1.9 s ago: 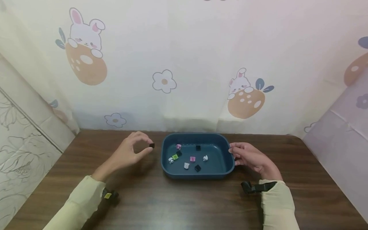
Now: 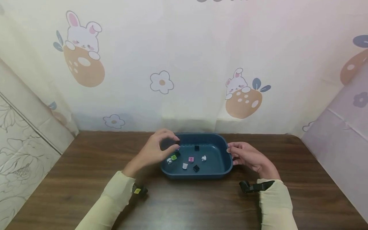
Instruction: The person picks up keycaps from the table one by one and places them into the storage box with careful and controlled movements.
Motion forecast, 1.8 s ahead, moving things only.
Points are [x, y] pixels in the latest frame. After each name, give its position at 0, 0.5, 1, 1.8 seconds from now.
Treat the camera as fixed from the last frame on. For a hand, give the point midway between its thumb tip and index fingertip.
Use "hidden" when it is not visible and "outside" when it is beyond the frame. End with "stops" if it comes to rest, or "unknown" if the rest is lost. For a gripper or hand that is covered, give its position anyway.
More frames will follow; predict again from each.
black keycap: [178, 142] [184, 142] [187, 143] [181, 154]
left hand: [184, 145] [190, 145] [194, 146] [190, 142]

